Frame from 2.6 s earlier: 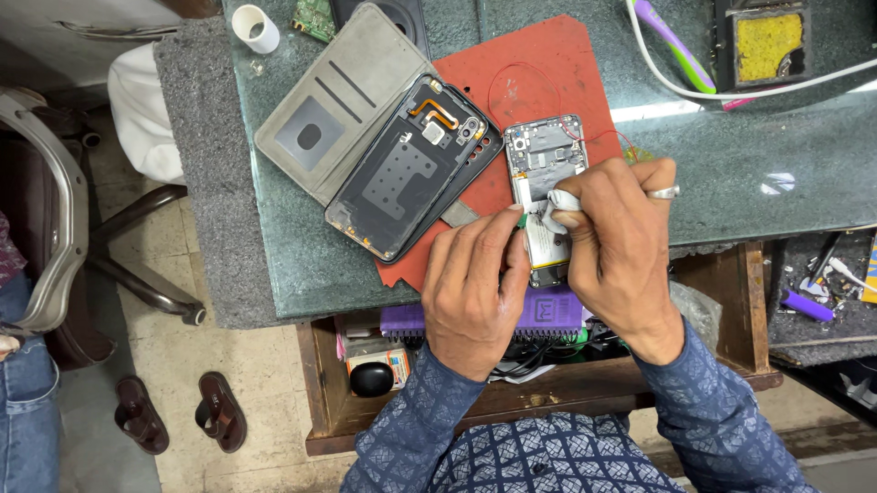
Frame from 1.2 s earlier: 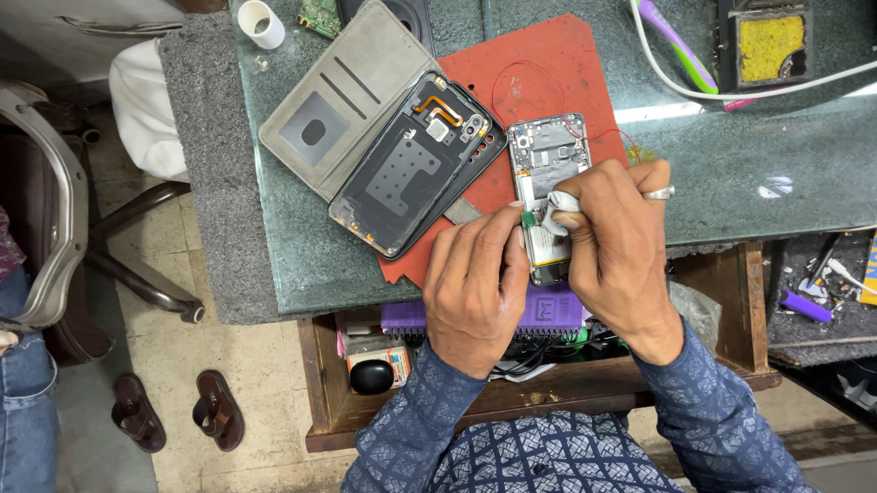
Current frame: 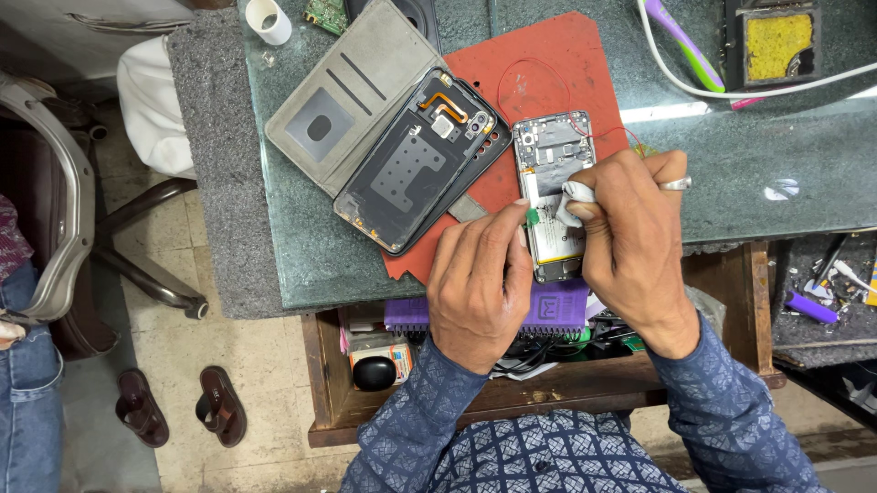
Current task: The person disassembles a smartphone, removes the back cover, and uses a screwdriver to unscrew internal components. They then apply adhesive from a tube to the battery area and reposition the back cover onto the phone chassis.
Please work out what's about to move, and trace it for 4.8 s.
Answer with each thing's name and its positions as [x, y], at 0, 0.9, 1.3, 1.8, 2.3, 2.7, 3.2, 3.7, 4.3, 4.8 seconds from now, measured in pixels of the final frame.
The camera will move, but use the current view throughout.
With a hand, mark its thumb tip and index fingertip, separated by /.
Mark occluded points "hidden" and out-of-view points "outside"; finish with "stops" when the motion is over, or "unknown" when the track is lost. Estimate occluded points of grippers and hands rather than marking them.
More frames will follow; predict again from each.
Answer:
crumpled white adhesive tube: [573, 201] [556, 196] [608, 182] [666, 170] [671, 173] [674, 173] [676, 174] [675, 176] [679, 173] [684, 157]
left hand: [515, 234]/[517, 201] [515, 233]/[518, 202] [518, 248]/[527, 211] [546, 270]/[559, 220] [550, 266]/[562, 225] [513, 277]/[529, 239] [536, 271]/[553, 225] [538, 266]/[558, 224] [530, 273]/[539, 231] [555, 275]/[569, 228]
right hand: [580, 195]/[574, 196] [571, 191]/[562, 190] [613, 168]/[606, 183] [679, 159]/[653, 186] [685, 161]/[656, 183] [688, 162]/[658, 186] [689, 164]/[658, 186] [687, 165]/[657, 188] [695, 163]/[664, 187] [693, 152]/[701, 135]

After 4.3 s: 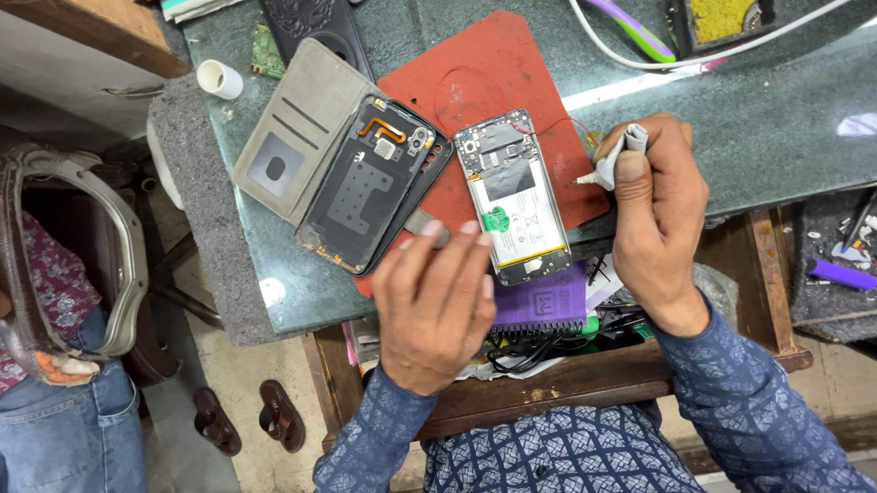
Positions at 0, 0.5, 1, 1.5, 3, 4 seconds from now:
crumpled white adhesive tube: [614, 159] [618, 141] [614, 92] stops
open smartphone chassis with battery: [513, 197] [511, 197] [509, 202] [509, 202] [524, 229] [473, 221]
black and blue phone back cover: [366, 183] [366, 183] [366, 183] [370, 181] [335, 151] [359, 131]
grey wallet flip case: [336, 155] [336, 155] [336, 155] [336, 155] [341, 173] [330, 144]
left hand: [487, 277]/[486, 235] [515, 275]/[517, 228] [401, 261]/[393, 243] [308, 234]/[287, 212] [266, 227]/[247, 198] [284, 199]/[265, 171]
right hand: [625, 147]/[608, 173] [626, 134]/[633, 115] [633, 120]/[663, 80] [629, 125]/[645, 109] [555, 285]/[543, 182] [524, 260]/[461, 185]

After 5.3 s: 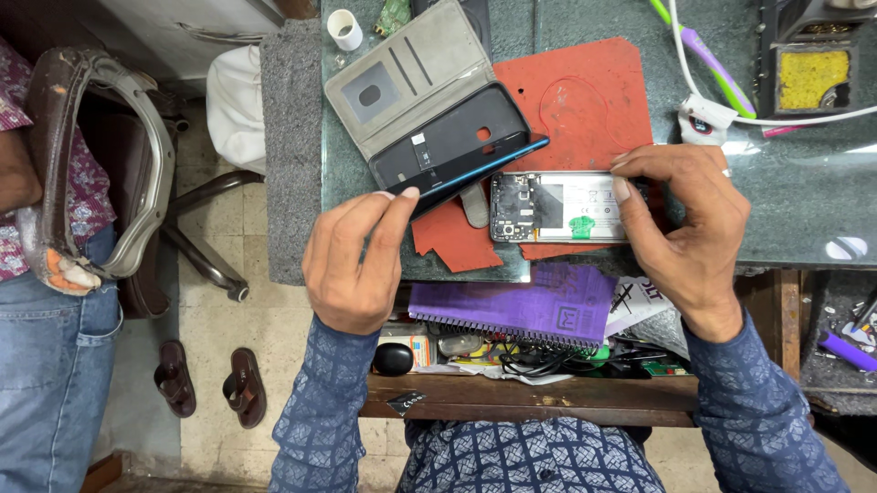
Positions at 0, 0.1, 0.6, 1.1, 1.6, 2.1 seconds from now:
open smartphone chassis with battery: [569, 207] [568, 208] [593, 230] stops
black and blue phone back cover: [466, 171] [465, 171] [557, 101] [605, 140] [581, 149] [593, 165]
left hand: [390, 209]/[404, 185] [387, 207]/[400, 189] [467, 175]/[457, 151] [562, 173]/[554, 152] [547, 195]/[532, 181] [564, 221]/[549, 197]
right hand: [620, 179]/[627, 180] [621, 180]/[628, 181] [603, 208]/[615, 151] [609, 199]/[631, 170] [595, 201]/[627, 177] [594, 203]/[597, 190]

